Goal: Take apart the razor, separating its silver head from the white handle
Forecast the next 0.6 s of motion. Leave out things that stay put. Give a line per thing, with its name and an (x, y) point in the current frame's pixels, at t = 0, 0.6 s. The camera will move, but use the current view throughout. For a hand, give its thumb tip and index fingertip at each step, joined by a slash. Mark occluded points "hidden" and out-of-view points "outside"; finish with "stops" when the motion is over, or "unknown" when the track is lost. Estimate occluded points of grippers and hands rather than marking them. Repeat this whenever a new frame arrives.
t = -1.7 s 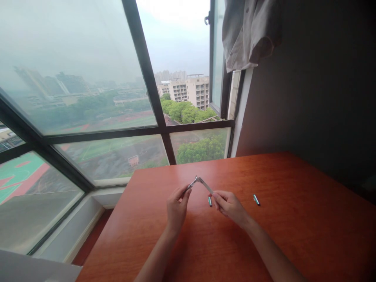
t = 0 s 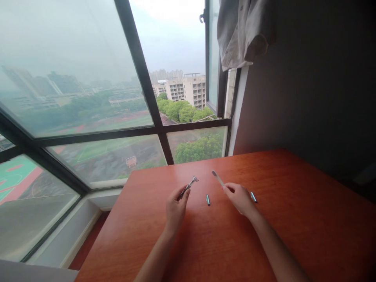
white toothbrush with dark bristles: (226, 190) (247, 198)
right hand: (224, 188)/(222, 193) (244, 192)/(246, 196)

